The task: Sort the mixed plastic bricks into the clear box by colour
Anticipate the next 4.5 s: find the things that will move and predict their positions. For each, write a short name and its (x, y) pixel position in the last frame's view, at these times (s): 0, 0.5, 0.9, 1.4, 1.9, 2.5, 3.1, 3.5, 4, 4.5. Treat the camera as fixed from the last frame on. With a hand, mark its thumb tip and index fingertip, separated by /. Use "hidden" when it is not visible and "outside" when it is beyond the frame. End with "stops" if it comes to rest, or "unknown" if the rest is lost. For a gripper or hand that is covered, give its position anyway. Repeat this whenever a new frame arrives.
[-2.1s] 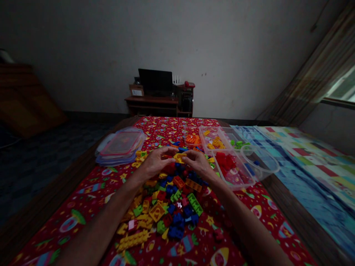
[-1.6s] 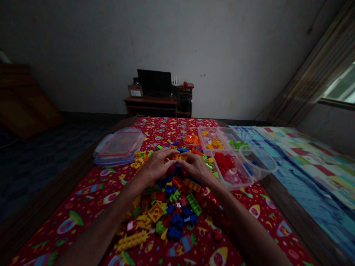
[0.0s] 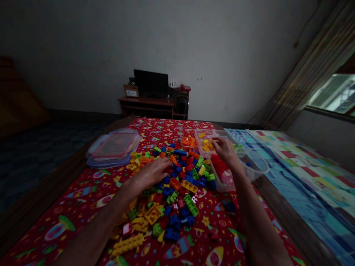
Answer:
left hand: (166, 173)/(173, 169) (165, 168)/(173, 162) (168, 168)/(174, 163) (178, 165)/(180, 158) (164, 170)/(168, 165) (166, 172)/(171, 169) (170, 173)/(174, 175) (168, 172)/(172, 175) (167, 178)/(172, 176) (169, 177)/(172, 176)
right hand: (212, 141)/(210, 139) (187, 169)/(185, 169) (189, 171)/(182, 163) (182, 171)/(175, 166) (210, 154)/(204, 148) (203, 167)/(198, 168) (190, 176)/(188, 176) (192, 174)/(191, 177) (188, 169)/(186, 171) (202, 155)/(197, 157)

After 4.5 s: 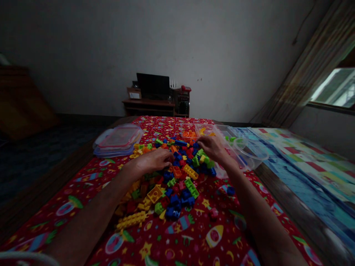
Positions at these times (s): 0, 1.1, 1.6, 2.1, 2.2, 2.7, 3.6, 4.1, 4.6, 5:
small blue brick: hidden hidden hidden hidden hidden hidden hidden (179, 157) (245, 128) hidden
left hand: (169, 163)/(173, 163) (233, 210)/(241, 208) (203, 218)/(204, 214) (186, 166)/(186, 165) (182, 158)/(183, 158) (157, 221)/(174, 208) (171, 156)/(174, 150) (181, 152)/(178, 136) (170, 147)/(172, 142) (160, 154)/(164, 149)
right hand: (200, 142)/(196, 144) (222, 127)/(215, 126) (201, 140)/(195, 144) (194, 147)/(191, 151) (194, 148)/(190, 152) (195, 151)/(191, 155) (191, 156)/(184, 150) (179, 161)/(175, 154) (243, 132)/(241, 127) (247, 134)/(245, 132)

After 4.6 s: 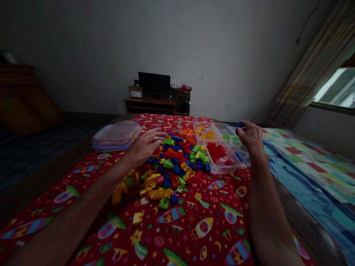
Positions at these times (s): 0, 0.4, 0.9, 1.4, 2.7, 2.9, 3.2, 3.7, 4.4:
small red brick: hidden hidden hidden hidden (173, 154) (181, 144) (218, 143) hidden hidden
left hand: (164, 141)/(167, 137) (155, 149)/(160, 144) (151, 159)/(156, 155) (166, 159)/(165, 157) (172, 154)/(171, 144) (170, 149)/(171, 146) (161, 146)/(165, 146) (160, 155)/(165, 153) (162, 158)/(161, 159)
right hand: (238, 129)/(237, 124) (242, 131)/(240, 129) (180, 152)/(175, 152) (177, 162)/(169, 158) (171, 158)/(166, 153) (185, 146)/(180, 141) (218, 142)/(214, 140) (179, 156)/(170, 151) (177, 162)/(170, 160)

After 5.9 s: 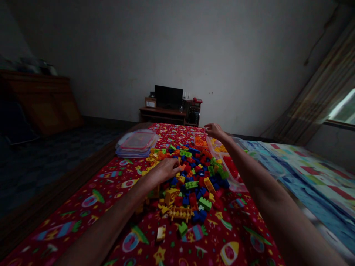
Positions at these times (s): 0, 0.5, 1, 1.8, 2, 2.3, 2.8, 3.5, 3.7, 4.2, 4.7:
orange studded brick: (181, 168) (184, 155) (187, 159) hidden hidden hidden hidden hidden hidden hidden hidden
left hand: (181, 168)/(179, 169) (182, 161)/(182, 148) (182, 157)/(184, 152) (168, 148)/(172, 146) (166, 147)/(168, 145) (148, 187)/(148, 162) (172, 198)/(171, 169) (178, 160)/(180, 152) (158, 160)/(158, 154) (190, 163)/(193, 160) (185, 164)/(187, 158)
right hand: (207, 132)/(203, 128) (197, 146)/(192, 145) (189, 165)/(189, 163) (199, 151)/(196, 152) (185, 175)/(181, 162) (179, 183)/(176, 174) (193, 170)/(190, 166) (206, 167)/(201, 166) (206, 166)/(201, 167) (203, 168)/(197, 166) (197, 167)/(193, 158)

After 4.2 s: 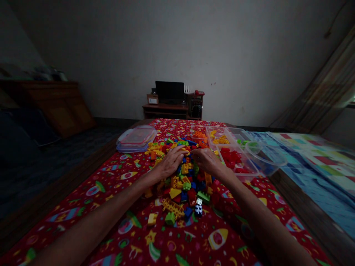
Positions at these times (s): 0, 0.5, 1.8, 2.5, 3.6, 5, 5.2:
small yellow brick: hidden hidden (186, 159) (185, 152) (216, 135) hidden hidden
small green brick: hidden hidden hidden hidden hidden (190, 158) (192, 151)
left hand: (183, 155)/(188, 153) (179, 157)/(182, 151) (179, 161)/(185, 157) (184, 157)/(185, 148) (187, 159)/(191, 155) (181, 161)/(183, 162) (179, 161)/(182, 162)
right hand: (197, 160)/(192, 158) (190, 159)/(187, 151) (190, 163)/(188, 163) (187, 164)/(181, 147) (216, 132)/(213, 133) (189, 159)/(189, 159) (194, 153)/(194, 156)

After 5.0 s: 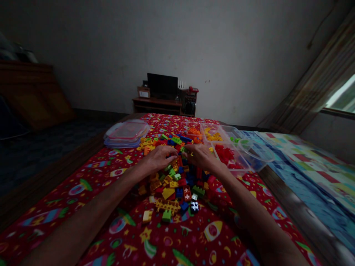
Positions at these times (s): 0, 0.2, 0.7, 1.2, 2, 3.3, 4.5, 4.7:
small green brick: (185, 154) (188, 147) (212, 133) hidden hidden hidden hidden hidden
lime green brick: hidden hidden hidden hidden hidden (172, 158) (196, 145) (223, 130)
left hand: (177, 157)/(179, 158) (175, 157)/(177, 158) (174, 154)/(177, 156) (183, 165)/(187, 164) (173, 164)/(177, 160) (167, 154)/(169, 153) (165, 145)/(168, 145) (165, 146)/(167, 146)
right hand: (185, 155)/(185, 155) (190, 149)/(190, 152) (214, 134)/(211, 133) unknown

